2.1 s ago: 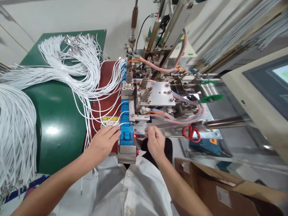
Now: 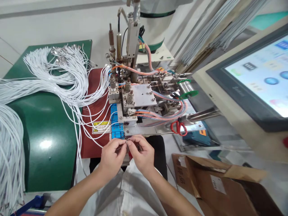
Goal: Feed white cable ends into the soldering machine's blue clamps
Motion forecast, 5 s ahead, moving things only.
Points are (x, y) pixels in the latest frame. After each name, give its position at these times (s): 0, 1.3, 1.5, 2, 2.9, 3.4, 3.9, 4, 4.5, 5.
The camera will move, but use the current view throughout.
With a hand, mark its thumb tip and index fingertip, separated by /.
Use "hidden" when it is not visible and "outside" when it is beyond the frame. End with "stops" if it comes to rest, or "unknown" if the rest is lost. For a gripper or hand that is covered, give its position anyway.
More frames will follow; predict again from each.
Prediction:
white cable: (115, 146) (114, 148) (113, 146) (114, 145) (114, 136) (114, 137) (110, 125) stops
white cable: hidden hidden hidden hidden hidden hidden hidden (79, 154) (118, 156) (117, 146)
left hand: (124, 144)/(127, 143) (122, 147)/(125, 153) (120, 143)/(124, 144) (122, 143)/(123, 137) (112, 137)/(116, 136) (111, 138)/(116, 138) (98, 163)/(98, 164) (86, 164)/(87, 166) (116, 159)/(117, 157) (124, 147)/(130, 138)
right hand: (130, 141)/(128, 142) (128, 145)/(125, 147) (127, 142)/(125, 147) (127, 139)/(126, 143) (127, 133)/(127, 138) (126, 131)/(128, 139) (141, 130)/(138, 139) (142, 131)/(139, 140) (147, 142)/(135, 146) (137, 139)/(132, 140)

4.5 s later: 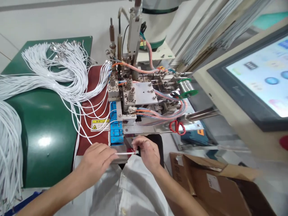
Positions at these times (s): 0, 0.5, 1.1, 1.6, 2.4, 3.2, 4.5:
white cable: (116, 154) (116, 144) (115, 144) (114, 145) (112, 144) (114, 136) (114, 134)
left hand: (114, 156)/(116, 155) (123, 144)/(129, 136) (124, 143)/(128, 141) (123, 143)/(126, 145) (121, 143)/(124, 141) (111, 137)/(117, 137) (109, 135)/(114, 135)
right hand: (145, 140)/(134, 144) (136, 137)/(131, 138) (130, 140)/(128, 141) (129, 141)/(127, 143) (127, 139)/(125, 141) (128, 133)/(126, 136) (125, 128)/(128, 136)

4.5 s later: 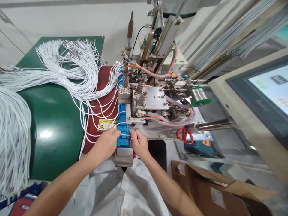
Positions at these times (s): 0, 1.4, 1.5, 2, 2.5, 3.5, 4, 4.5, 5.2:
white cable: (120, 135) (116, 125) stops
white cable: hidden (104, 153) (105, 153) (120, 160) (122, 151) (120, 153) (118, 150) stops
left hand: (116, 135)/(121, 136) (95, 141)/(97, 133) (96, 145)/(98, 136) (124, 164)/(124, 161) (128, 150)/(132, 146) (128, 152)/(130, 158) (124, 149)/(128, 149) (126, 149)/(129, 143) (127, 148)/(128, 137)
right hand: (133, 130)/(135, 139) (152, 136)/(147, 146) (153, 136)/(148, 147) (152, 149)/(142, 149) (141, 145)/(137, 143) (136, 150)/(133, 151) (134, 148)/(131, 150) (133, 145)/(133, 148) (136, 143)/(134, 146)

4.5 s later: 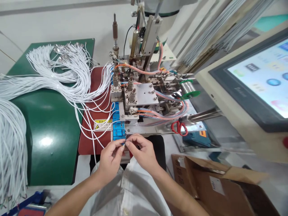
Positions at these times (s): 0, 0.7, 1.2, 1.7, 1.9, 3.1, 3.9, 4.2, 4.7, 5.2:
white cable: (115, 148) (116, 148) (115, 134) stops
left hand: (122, 147)/(125, 141) (122, 145)/(123, 135) (112, 135)/(118, 133) (112, 134)/(117, 133) (112, 134)/(117, 134) (110, 138)/(116, 135) (111, 139)/(116, 135) (112, 138)/(123, 132) (111, 135)/(124, 132) (110, 136)/(121, 132)
right hand: (128, 141)/(127, 145) (130, 139)/(129, 143) (128, 133)/(127, 135) (128, 132)/(128, 136) (127, 133)/(128, 137) (129, 128)/(130, 136) (128, 128)/(130, 137) (130, 129)/(130, 136) (128, 129)/(127, 134) (128, 127)/(129, 136)

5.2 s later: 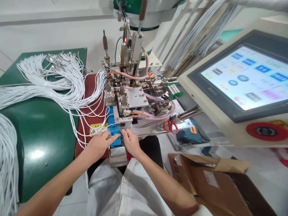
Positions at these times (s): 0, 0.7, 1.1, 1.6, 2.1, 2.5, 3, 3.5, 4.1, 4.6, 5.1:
white cable: (111, 136) (109, 135) (107, 127) stops
white cable: (85, 142) (88, 151) (91, 157) (113, 147) (111, 148) (111, 146) (110, 147) (109, 148) (110, 147) (112, 139) (112, 137)
left hand: (107, 140)/(117, 136) (102, 147)/(110, 140) (90, 168)/(98, 169) (119, 147)/(121, 140) (120, 144)/(125, 146) (120, 143)/(123, 142) (118, 144)/(122, 145) (117, 146)/(120, 146) (118, 144)/(119, 137) (110, 140)/(115, 139) (108, 138)/(115, 137)
right hand: (123, 130)/(125, 139) (132, 126)/(129, 133) (141, 130)/(138, 139) (127, 143)/(125, 145) (125, 143)/(123, 144) (125, 141)/(123, 142) (123, 140)/(122, 143) (124, 142)/(122, 146) (123, 141)/(122, 144) (125, 135)/(124, 138) (124, 133)/(124, 138)

